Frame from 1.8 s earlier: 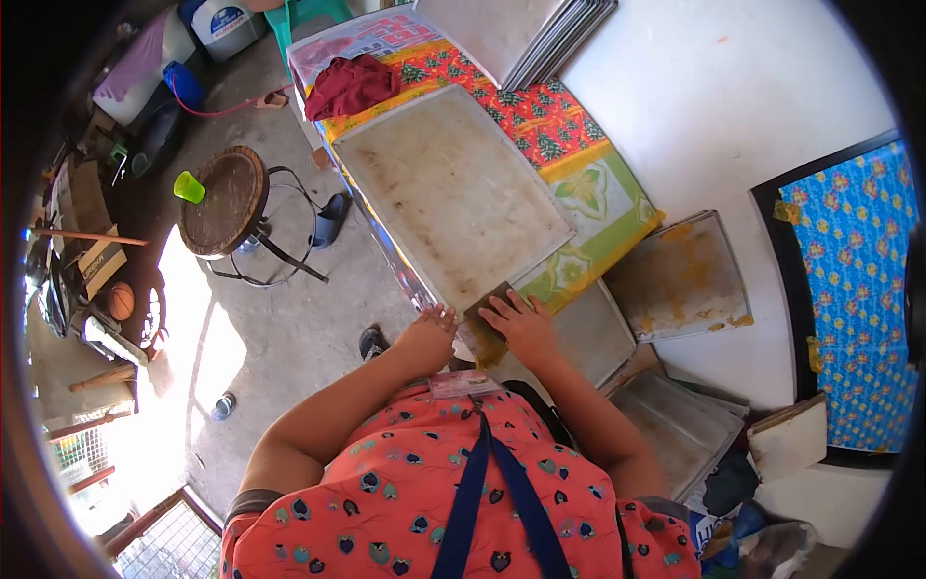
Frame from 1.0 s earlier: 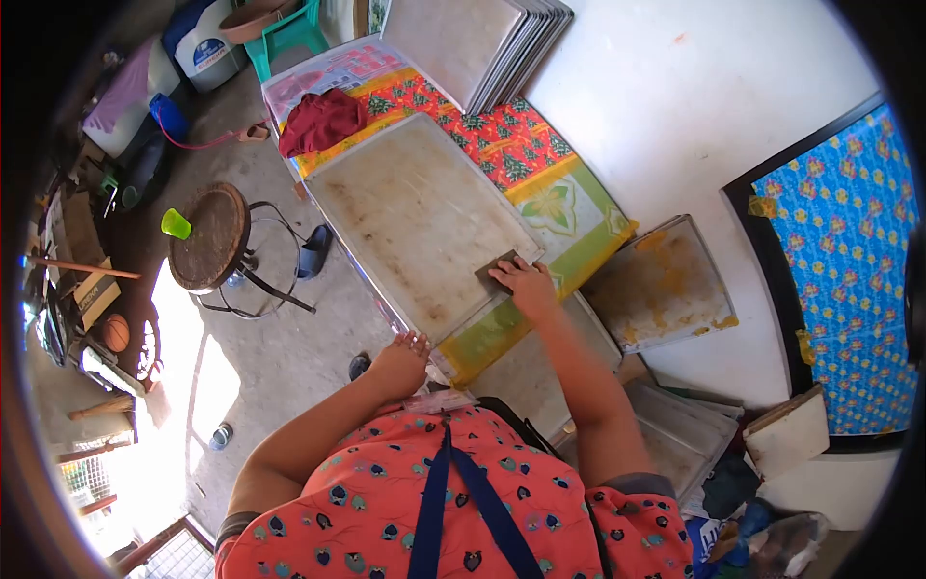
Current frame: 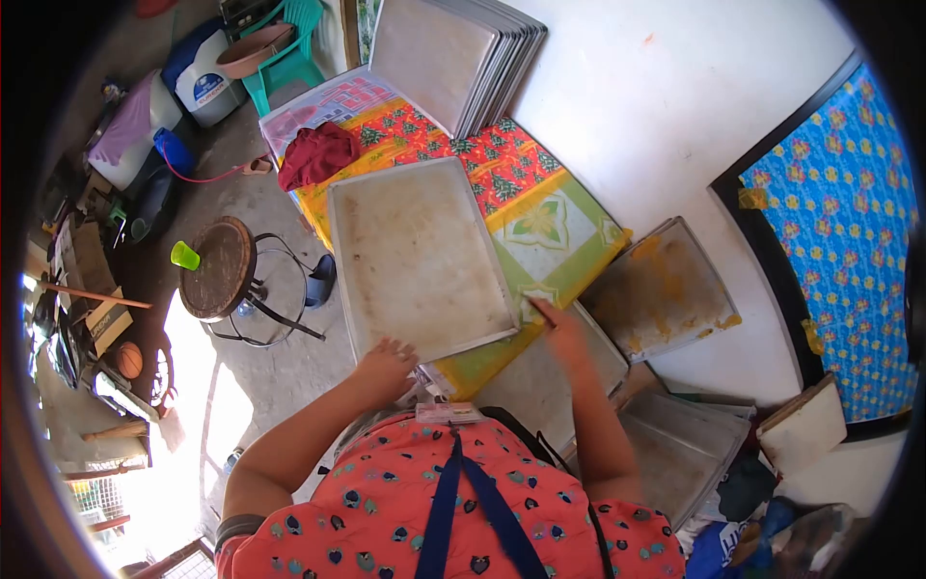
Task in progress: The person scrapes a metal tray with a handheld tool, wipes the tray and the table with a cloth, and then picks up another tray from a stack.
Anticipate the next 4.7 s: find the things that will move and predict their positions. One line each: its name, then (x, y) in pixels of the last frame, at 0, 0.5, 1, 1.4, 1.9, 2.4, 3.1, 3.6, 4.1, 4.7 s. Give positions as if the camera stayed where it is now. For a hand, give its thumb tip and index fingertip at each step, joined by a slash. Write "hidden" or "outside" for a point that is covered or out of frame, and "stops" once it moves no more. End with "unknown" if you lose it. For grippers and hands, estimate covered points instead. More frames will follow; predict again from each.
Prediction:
dark square scraper: (540, 310) (471, 358) (467, 342) (472, 338) (469, 324) (466, 287) (461, 239) (459, 203) (443, 292) (469, 288)
left hand: (410, 389)/(410, 363) (443, 390)/(444, 353) (429, 392)/(434, 355) (428, 394)/(432, 355) unknown
right hand: (545, 323)/(531, 302) (481, 376)/(469, 353) (469, 362)/(464, 339) (474, 351)/(468, 330) (471, 330)/(466, 310) (466, 289)/(462, 271) (465, 240)/(459, 225) (463, 204)/(457, 191) (452, 294)/(442, 276) (474, 287)/(483, 283)

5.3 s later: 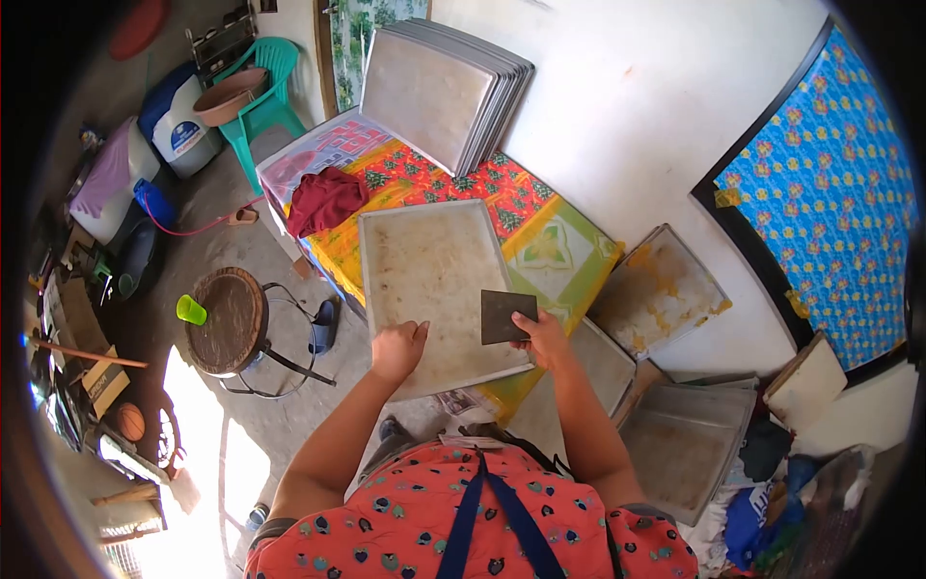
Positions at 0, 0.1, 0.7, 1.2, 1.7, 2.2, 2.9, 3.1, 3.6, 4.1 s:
dark square scraper: (506, 317) (501, 323) (479, 344) (476, 346) (476, 346) (476, 346) (476, 346) (476, 346) (475, 346) hidden
dark red cloth: (326, 200) (326, 200) (326, 200) (326, 200) (326, 200) (326, 200) (332, 199) (333, 198) (326, 188) (431, 288)
left hand: (424, 342)/(424, 326) (423, 345)/(421, 320) (409, 363)/(403, 350) (412, 334)/(437, 317) (428, 343)/(426, 333) (383, 332)/(392, 296) (331, 209)/(328, 177) (332, 212)/(331, 186) (316, 184)/(308, 176) (415, 290)/(406, 254)
right hand: (515, 314)/(515, 308) (507, 322)/(508, 315) (489, 344)/(485, 339) (427, 332)/(439, 301) (488, 331)/(496, 324) (410, 335)/(433, 312) (468, 373)/(478, 370) (483, 368)/(500, 370) (474, 356)/(503, 356) (425, 297)/(423, 285)

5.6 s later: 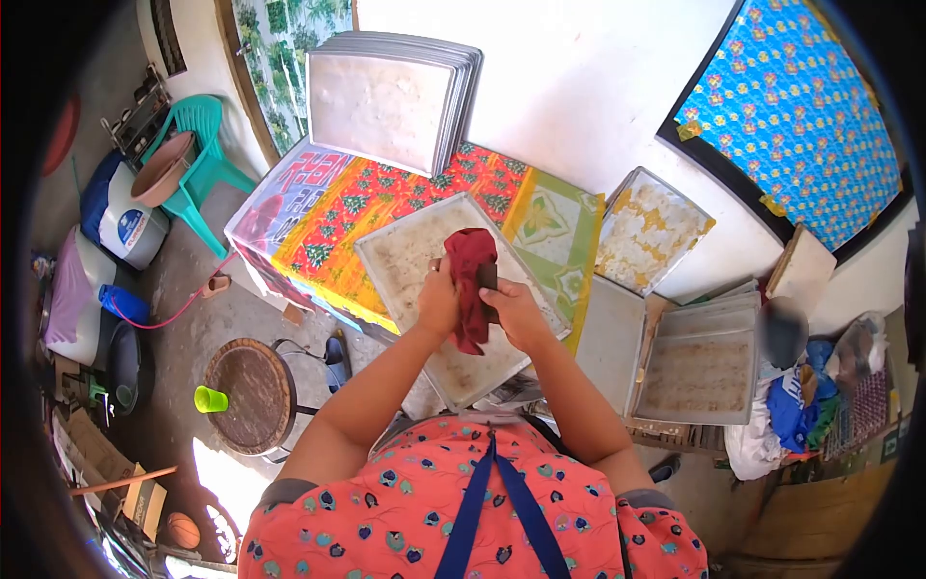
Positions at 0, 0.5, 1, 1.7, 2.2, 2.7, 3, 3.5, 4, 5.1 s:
dark square scraper: (488, 287) (510, 281) (459, 280) (471, 308) (452, 315) (363, 276) (324, 258) (278, 237) stops
dark red cloth: (469, 278) (450, 306) (463, 339) (500, 277) (492, 302) (535, 324) (539, 346) (532, 388) (507, 370) (541, 361)
left hand: (463, 274)/(451, 255) (451, 277)/(450, 264) (444, 280)/(461, 280) (462, 310)/(466, 307) (441, 304)/(450, 299) (300, 262)/(301, 253) (278, 248)/(281, 234) (344, 230)/(342, 222) (366, 223)/(363, 243) (302, 247)/(319, 229)
right hand: (482, 290)/(470, 285) (528, 284)/(516, 273) (486, 315)/(496, 273) (488, 277)/(492, 270) (481, 311)/(480, 292) (544, 314)/(542, 304) (558, 332)/(551, 326) (554, 374)/(539, 360) (507, 361)/(514, 356) (536, 360)/(552, 340)

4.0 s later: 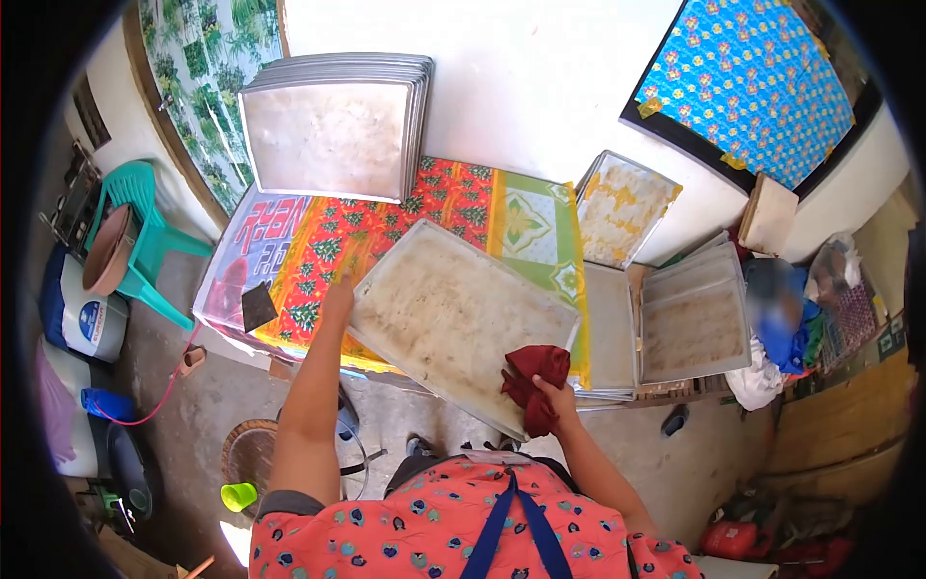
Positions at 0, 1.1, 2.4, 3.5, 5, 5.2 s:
stained metal baking tray: (457, 321) (458, 335) (486, 306) (448, 340) (462, 288) (472, 287)
dark red cloth: (535, 384) (571, 370) (392, 293) (512, 299) (588, 305) (580, 316)
left hand: (348, 270)/(349, 291) (302, 325)/(312, 297) (309, 247)/(340, 252) (307, 286)/(330, 300) (477, 253)/(456, 245) (460, 246)/(442, 238)
right hand: (536, 377)/(539, 369) (568, 371)/(577, 348) (374, 316)/(361, 292) (480, 324)/(503, 279) (570, 303)/(597, 296) (575, 305)/(602, 297)

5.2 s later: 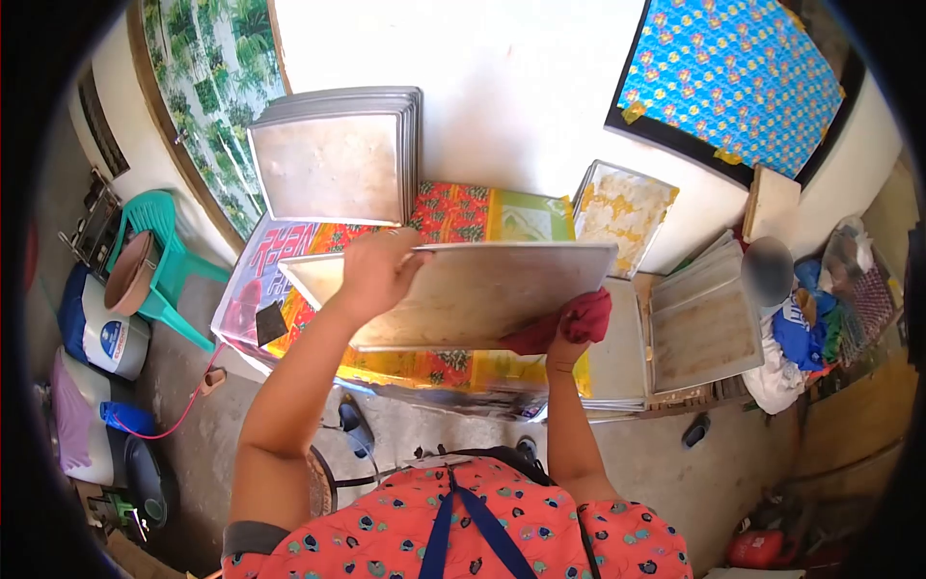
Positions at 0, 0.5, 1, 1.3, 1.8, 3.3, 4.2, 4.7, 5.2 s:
stained metal baking tray: (460, 297) (455, 239) (427, 259) (426, 248) (421, 242) (408, 242) (236, 446) (236, 473) (257, 468)
dark red cloth: (569, 321) (481, 145) (460, 175) (534, 220) (394, 358) (474, 346) (561, 222) (479, 449) (542, 254)
left hand: (427, 252)/(412, 246) (328, 255)/(333, 257) (397, 165)/(350, 195) (406, 172)/(342, 191) (407, 157)/(350, 181) (395, 146)/(360, 164) unknown
right hand: (563, 310)/(591, 301) (492, 171)/(494, 108) (467, 201)/(470, 141) (512, 229)/(535, 207) (390, 356)/(403, 346) (493, 347)/(475, 327) (557, 210)/(567, 202) (469, 405)/(453, 404) (542, 278)/(552, 268)

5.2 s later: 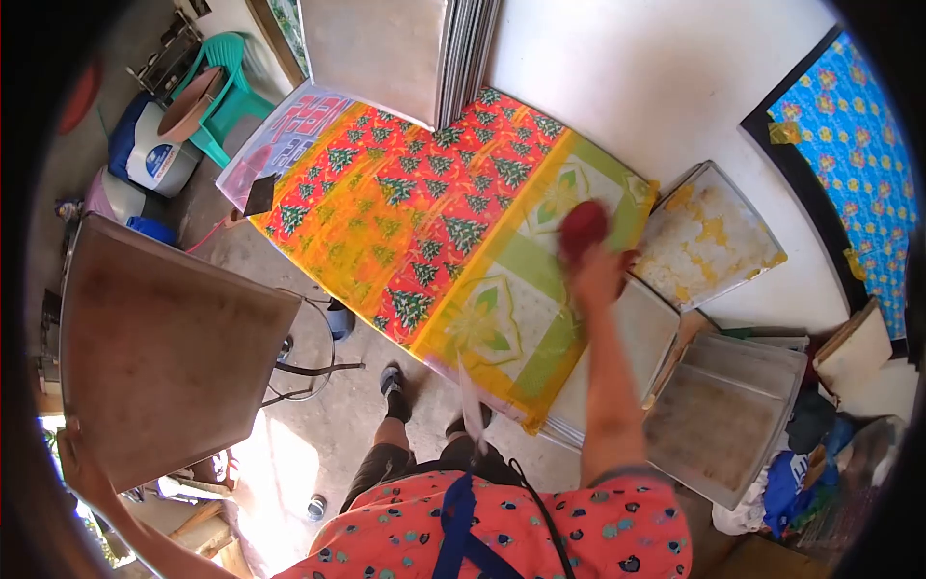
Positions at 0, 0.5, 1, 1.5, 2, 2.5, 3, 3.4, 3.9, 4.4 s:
stained metal baking tray: (162, 355) (168, 327) (157, 329) (143, 240) (140, 164) (147, 161) (145, 158) (123, 193) (120, 190) (183, 143)
dark red cloth: (584, 239) (585, 275) (586, 366) (564, 173) (331, 182) (285, 237) (399, 165) (356, 119) (240, 283) (458, 222)
left hand: (65, 421)/(72, 426) (60, 408)/(59, 405) (57, 391)/(58, 395) unknown
right hand: (568, 266)/(588, 260) (573, 294)/(586, 274) (599, 371)/(594, 350) (532, 169)/(562, 168) (338, 193)/(347, 174) (281, 258)/(275, 246) (386, 191)/(397, 175) (338, 123)/(354, 107) (253, 269)/(242, 265) (455, 184)/(476, 145)

